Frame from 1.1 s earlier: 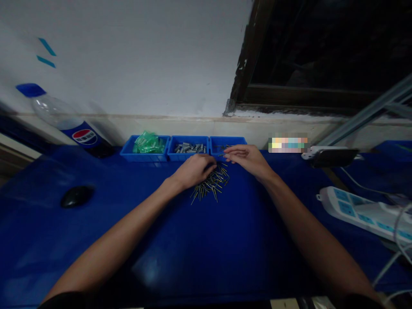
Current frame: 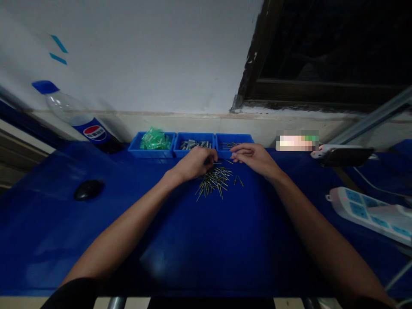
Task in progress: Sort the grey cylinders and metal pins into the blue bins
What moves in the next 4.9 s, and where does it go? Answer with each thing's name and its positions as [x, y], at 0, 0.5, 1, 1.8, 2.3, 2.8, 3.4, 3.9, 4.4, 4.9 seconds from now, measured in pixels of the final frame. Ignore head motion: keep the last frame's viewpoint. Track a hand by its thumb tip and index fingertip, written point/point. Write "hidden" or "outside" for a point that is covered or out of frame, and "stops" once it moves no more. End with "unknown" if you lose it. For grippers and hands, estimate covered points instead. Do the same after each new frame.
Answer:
metal pin: hidden hidden hidden hidden hidden hidden hidden hidden [219, 161] [228, 153]
left hand: [210, 164]/[217, 163] [219, 164]/[221, 159] [222, 165]/[219, 161] [213, 168]/[219, 172] [219, 158]/[225, 153] [224, 153]/[221, 152] [197, 170]/[205, 167] [202, 167]/[209, 166] [217, 163]/[216, 158] [213, 162]/[216, 160]
right hand: [232, 156]/[230, 153] [224, 163]/[222, 160] [226, 160]/[225, 156] [231, 155]/[229, 152] [228, 162]/[226, 157] [222, 166]/[223, 162] [239, 142]/[239, 140] [235, 146]/[235, 144] [222, 163]/[221, 160] [230, 153]/[230, 151]

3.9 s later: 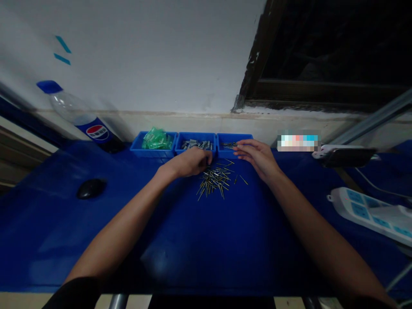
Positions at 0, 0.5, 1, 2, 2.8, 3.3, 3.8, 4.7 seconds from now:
metal pin: hidden [220, 160] [229, 152] hidden hidden hidden hidden hidden
left hand: [203, 166]/[210, 166] [219, 162]/[218, 157] [214, 161]/[218, 160] [217, 159]/[222, 153] [219, 166]/[227, 167] [209, 166]/[218, 167] [218, 159]/[227, 151] [225, 166]/[228, 166]
right hand: [236, 146]/[237, 144] [223, 163]/[222, 160] [231, 152]/[231, 151] [230, 158]/[225, 155] [236, 151]/[234, 144] [231, 169]/[225, 165] [227, 166]/[221, 159] [278, 144]/[283, 136]

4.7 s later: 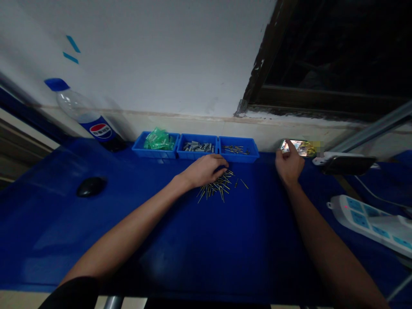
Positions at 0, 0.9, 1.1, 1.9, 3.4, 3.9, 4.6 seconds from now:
left hand: [226, 169]/[229, 169] [216, 173]/[228, 173] unknown
right hand: [279, 150]/[285, 141] [255, 152]/[249, 148] [239, 157]/[232, 155] [231, 161]/[230, 159] [236, 159]/[233, 156] [232, 162]/[231, 158] [239, 152]/[237, 148]

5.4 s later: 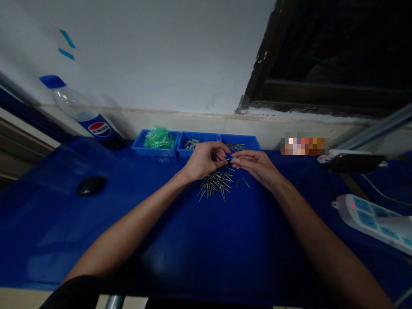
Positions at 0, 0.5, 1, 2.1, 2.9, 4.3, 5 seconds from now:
left hand: [228, 162]/[230, 154] [223, 159]/[223, 155] [222, 159]/[224, 159] [223, 161]/[224, 160] [223, 162]/[225, 161] [223, 167]/[231, 168] [217, 167]/[223, 167]
right hand: [234, 161]/[232, 156] [246, 150]/[244, 142] [284, 153]/[299, 143] [277, 152]/[290, 144] [277, 152]/[287, 143] [288, 149]/[282, 146] [231, 159]/[227, 162]

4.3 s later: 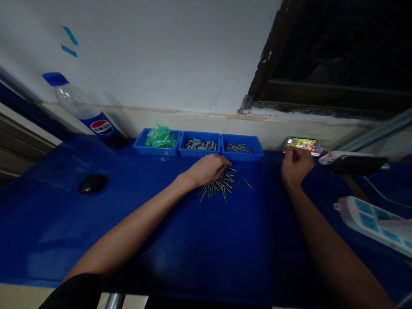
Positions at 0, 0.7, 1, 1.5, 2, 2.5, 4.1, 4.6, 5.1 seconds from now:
metal pin: [248, 183] [248, 183] [248, 183] [248, 183] [248, 183] [248, 183] [246, 182] [244, 171] [235, 161]
left hand: [225, 167]/[232, 169] [219, 167]/[224, 167] [226, 165]/[230, 160] [223, 164]/[225, 160] [212, 167]/[219, 169] [226, 160]/[230, 152] unknown
right hand: [290, 150]/[285, 147] [233, 159]/[229, 162] [231, 165]/[228, 162] [234, 159]/[235, 156] [240, 151]/[238, 151] [237, 157]/[234, 153] [246, 180]/[243, 181] [243, 174]/[240, 173] [240, 158]/[241, 156]

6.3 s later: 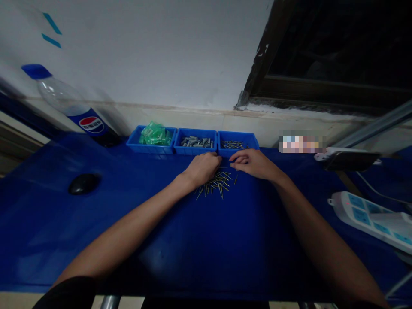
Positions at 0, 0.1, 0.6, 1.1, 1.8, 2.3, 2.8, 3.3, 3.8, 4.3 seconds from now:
metal pin: [224, 167] [225, 165] [227, 153] hidden hidden hidden hidden hidden hidden hidden
left hand: [216, 165]/[217, 168] [217, 163]/[218, 166] [215, 160]/[216, 162] [199, 169]/[208, 170] [211, 158]/[219, 154] [220, 158]/[223, 153] [213, 163]/[220, 165] [207, 167]/[211, 171] [208, 165]/[208, 170] [215, 161]/[218, 162]
right hand: [231, 167]/[229, 164] [231, 166]/[229, 164] [232, 155]/[231, 150] [237, 148]/[236, 144] [229, 160]/[226, 156] [228, 159]/[226, 155] [238, 147]/[236, 141] [239, 146]/[237, 142] [236, 148]/[234, 145] [228, 162]/[225, 159]

